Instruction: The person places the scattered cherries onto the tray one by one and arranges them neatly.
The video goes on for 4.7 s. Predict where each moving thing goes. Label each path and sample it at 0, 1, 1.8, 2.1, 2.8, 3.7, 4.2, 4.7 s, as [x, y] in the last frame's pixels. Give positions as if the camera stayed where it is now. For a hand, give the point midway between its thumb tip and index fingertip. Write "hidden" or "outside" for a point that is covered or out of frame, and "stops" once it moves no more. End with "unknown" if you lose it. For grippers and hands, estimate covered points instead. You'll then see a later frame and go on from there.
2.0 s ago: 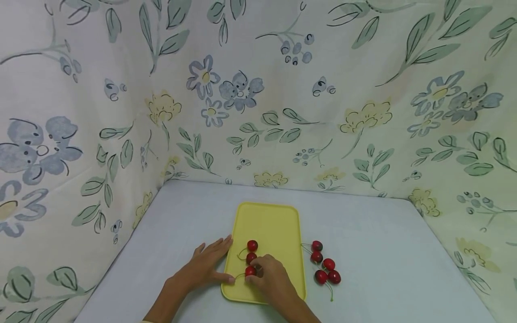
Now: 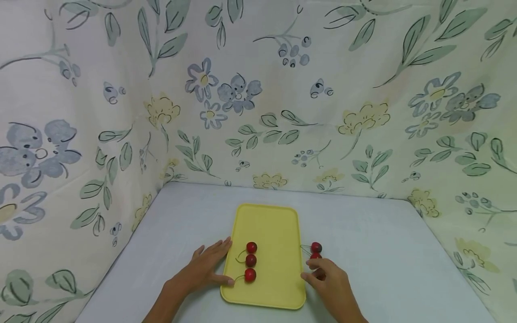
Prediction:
dark red cherry: hidden [318, 279] [318, 278] [322, 274] [307, 278] [280, 283] [269, 284] [260, 286]
right hand: [303, 273] [315, 281] [314, 280] [316, 276] [304, 280] [277, 286] [265, 289] [255, 291]

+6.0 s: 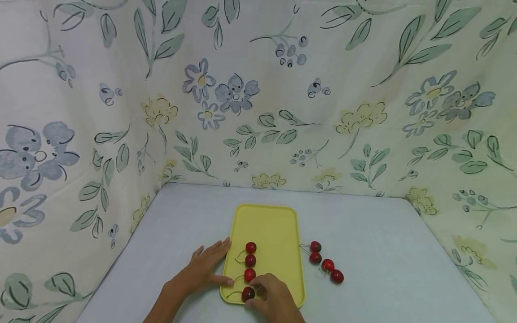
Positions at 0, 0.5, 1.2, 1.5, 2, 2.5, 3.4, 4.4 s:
right hand: [246, 297] [257, 289] [281, 280] [295, 278] [311, 273] [326, 271] [334, 276] [337, 274]

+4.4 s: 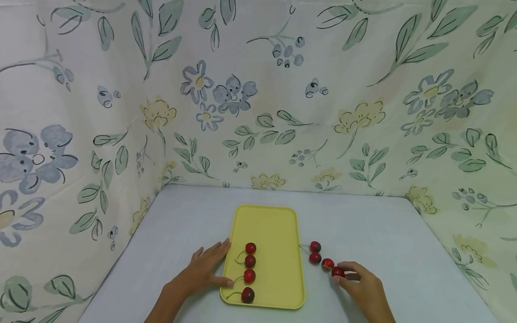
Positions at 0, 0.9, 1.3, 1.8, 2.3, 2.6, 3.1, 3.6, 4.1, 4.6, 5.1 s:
red cherry: [338, 273] [336, 269] [333, 276] [329, 270] [322, 266] [315, 264] [307, 260] [297, 256] [291, 251] [285, 249] [282, 249]
right hand: [336, 274] [333, 269] [331, 276] [327, 271] [319, 268] [314, 266] [306, 262] [294, 258] [288, 252] [282, 250] [280, 251]

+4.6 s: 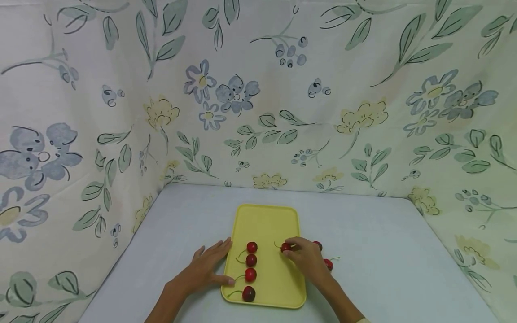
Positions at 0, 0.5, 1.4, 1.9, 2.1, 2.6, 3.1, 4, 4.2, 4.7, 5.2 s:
right hand: [284, 249] [282, 251] [286, 250] [295, 250] [300, 251] [310, 253] [320, 259] [324, 270] [323, 264] [323, 258] [320, 263]

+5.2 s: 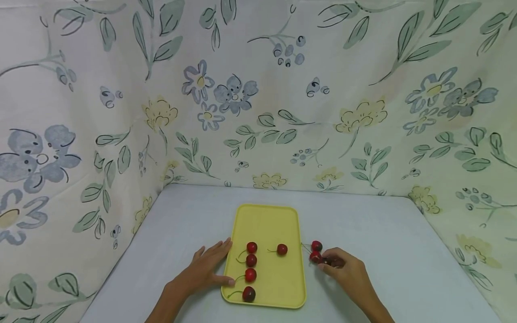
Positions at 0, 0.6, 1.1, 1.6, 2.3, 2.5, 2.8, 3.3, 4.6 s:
red cherry: [322, 260] [318, 259] [311, 260] [300, 258] [289, 257] [287, 258] [283, 259] [282, 262] [283, 265]
right hand: [320, 262] [317, 262] [308, 261] [298, 259] [286, 259] [284, 260] [281, 262] [279, 264] [286, 263]

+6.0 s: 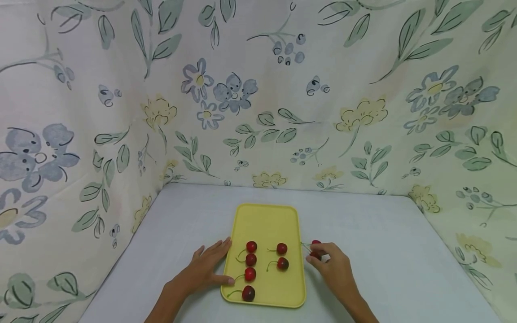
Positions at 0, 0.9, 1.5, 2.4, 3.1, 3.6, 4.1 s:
red cherry: [315, 256] [314, 256] [314, 256] [305, 260] [292, 267] [286, 272] [284, 275]
right hand: [308, 255] [313, 259] [313, 258] [303, 263] [291, 270] [284, 276] [282, 280]

